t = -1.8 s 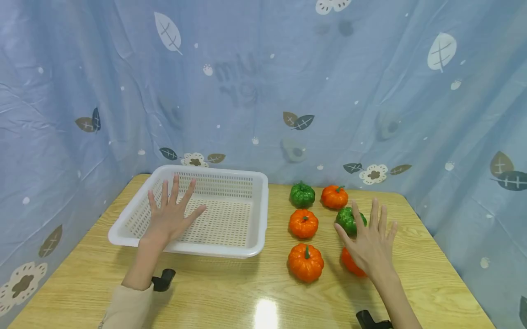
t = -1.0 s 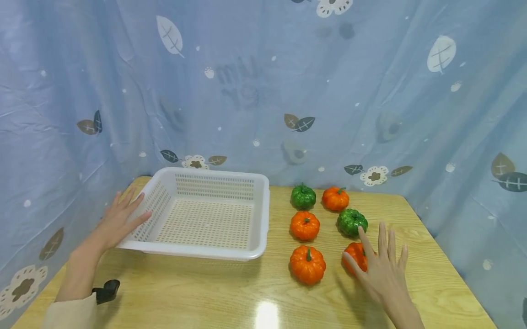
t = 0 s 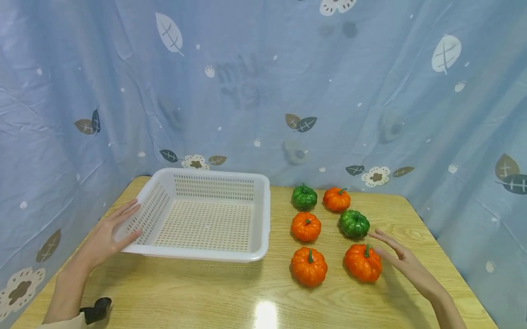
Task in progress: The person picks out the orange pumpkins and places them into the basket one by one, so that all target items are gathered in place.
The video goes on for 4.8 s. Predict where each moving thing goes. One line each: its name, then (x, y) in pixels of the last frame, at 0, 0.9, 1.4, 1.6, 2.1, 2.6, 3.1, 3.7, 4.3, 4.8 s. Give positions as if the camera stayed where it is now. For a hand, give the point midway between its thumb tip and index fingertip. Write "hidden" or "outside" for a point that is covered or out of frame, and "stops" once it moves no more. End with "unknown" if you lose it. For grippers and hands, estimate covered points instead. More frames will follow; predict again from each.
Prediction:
orange pumpkin: (363, 262) (363, 262) (363, 262) (363, 262) (364, 262) (369, 256) (366, 253) (341, 245) (305, 228) (273, 220)
right hand: (377, 242) (372, 250) (363, 256) (362, 258) (363, 258) (365, 252) (360, 248) (335, 241) (299, 225) (264, 216)

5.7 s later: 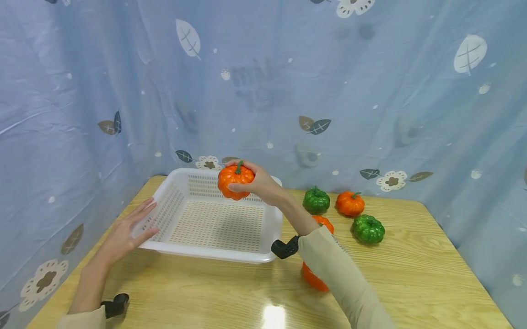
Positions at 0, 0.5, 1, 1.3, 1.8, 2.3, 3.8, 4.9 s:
orange pumpkin: (236, 181) (211, 179) (205, 184) (203, 186) (206, 197) (209, 206) (208, 204) (200, 203)
right hand: (228, 177) (204, 175) (198, 179) (196, 183) (200, 197) (203, 206) (212, 202) (207, 198)

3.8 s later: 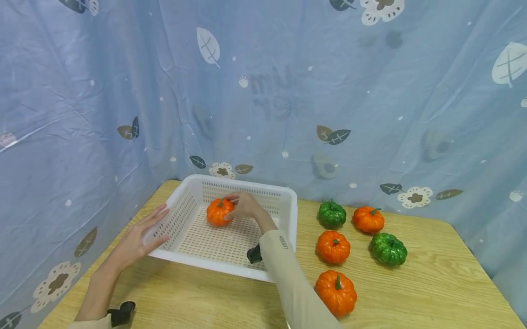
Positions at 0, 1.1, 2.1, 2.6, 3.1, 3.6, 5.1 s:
orange pumpkin: (336, 292) (336, 292) (336, 292) (336, 292) (336, 292) (336, 292) (337, 265)
right hand: (224, 209) (219, 206) (298, 201) (348, 260) (343, 265) (331, 279) (324, 262)

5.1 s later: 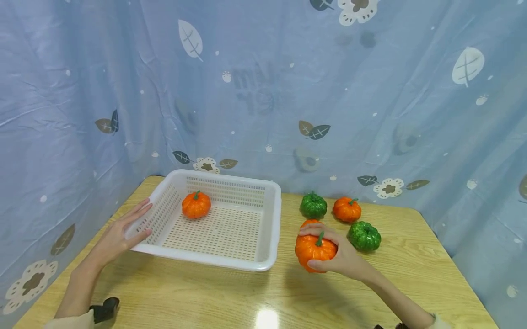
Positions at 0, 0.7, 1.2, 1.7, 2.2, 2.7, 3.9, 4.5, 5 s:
orange pumpkin: (316, 250) (270, 206) (222, 193) (205, 190) (198, 208) (190, 222) (188, 239) (185, 239) (182, 238)
right hand: (306, 250) (260, 202) (212, 190) (196, 189) (191, 209) (183, 223) (183, 238) stops

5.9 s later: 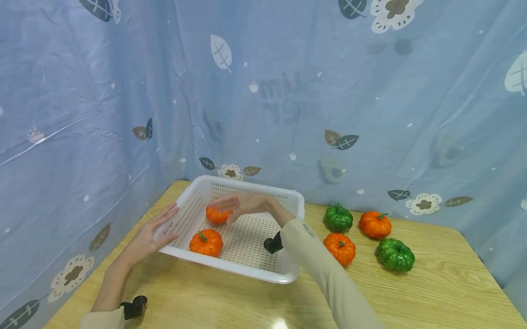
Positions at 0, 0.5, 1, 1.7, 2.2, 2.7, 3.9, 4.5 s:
orange pumpkin: (339, 249) (339, 249) (339, 249) (339, 249) (332, 263) (332, 264) (336, 246) (315, 236)
right hand: (217, 216) (255, 202) (322, 227) (348, 235) (340, 247) (333, 254) (331, 243) (308, 235)

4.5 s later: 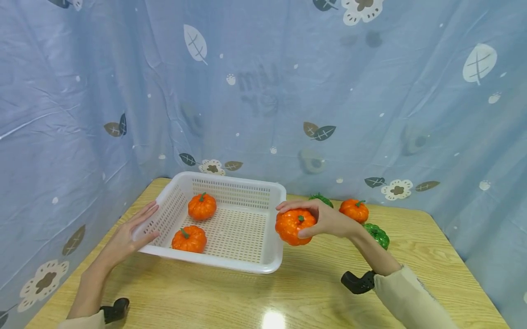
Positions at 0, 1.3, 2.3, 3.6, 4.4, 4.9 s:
orange pumpkin: (296, 226) (242, 236) (249, 249) stops
right hand: (289, 225) (237, 239) (247, 256) (250, 248) (280, 216) (362, 217)

